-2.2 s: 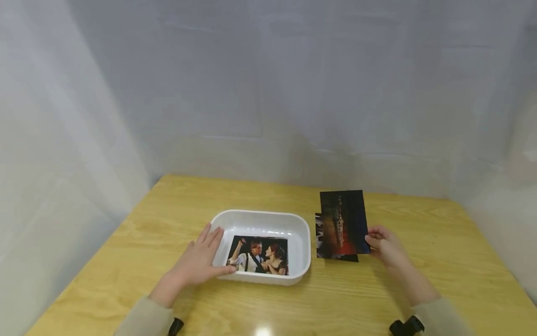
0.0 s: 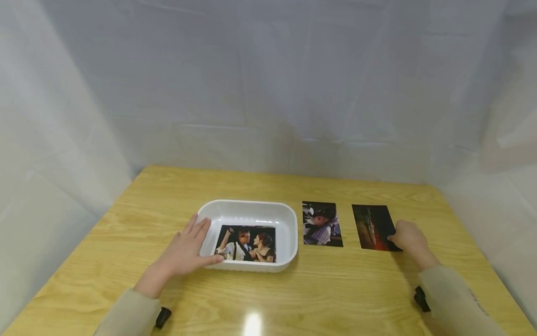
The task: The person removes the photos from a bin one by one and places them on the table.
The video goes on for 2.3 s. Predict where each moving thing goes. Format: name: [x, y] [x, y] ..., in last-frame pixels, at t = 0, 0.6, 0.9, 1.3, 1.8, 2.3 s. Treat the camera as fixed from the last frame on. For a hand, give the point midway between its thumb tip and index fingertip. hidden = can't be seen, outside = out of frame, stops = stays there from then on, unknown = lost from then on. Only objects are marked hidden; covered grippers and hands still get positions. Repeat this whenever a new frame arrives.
right hand: [382, 238] [382, 238] [374, 222] [346, 218] [299, 219] [267, 226]

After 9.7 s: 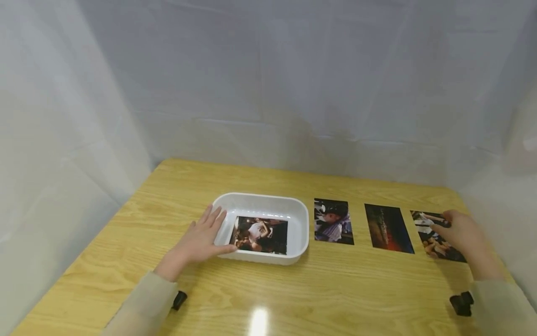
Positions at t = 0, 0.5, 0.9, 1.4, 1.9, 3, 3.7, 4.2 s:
right hand: [422, 218] [357, 201] [313, 201] [277, 211] [264, 231] [262, 229] [263, 216] unknown

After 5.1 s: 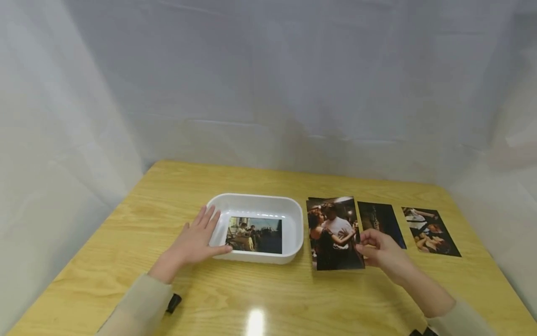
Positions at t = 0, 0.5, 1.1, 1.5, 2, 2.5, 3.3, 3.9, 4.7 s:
photo of an embracing dancing couple: [335, 233] [335, 266] [337, 274] [334, 274] [334, 274] [329, 283] stops
right hand: [346, 242] [346, 276] [347, 282] [347, 282] [346, 283] [345, 276] [304, 226] [263, 221] [258, 234]

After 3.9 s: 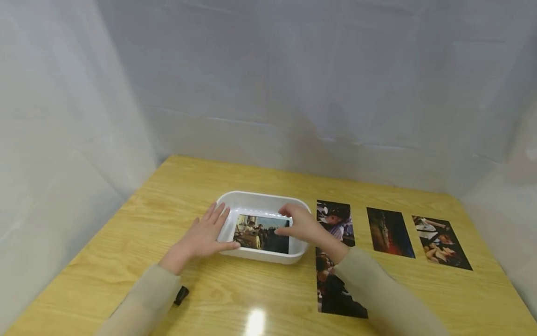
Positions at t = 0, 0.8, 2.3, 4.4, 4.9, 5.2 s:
photo of people on a ship deck: [262, 234] [263, 234] [263, 228] [409, 286] [406, 292] [407, 291]
right hand: [270, 220] [265, 234] [267, 216] [417, 286] [412, 294] [411, 296]

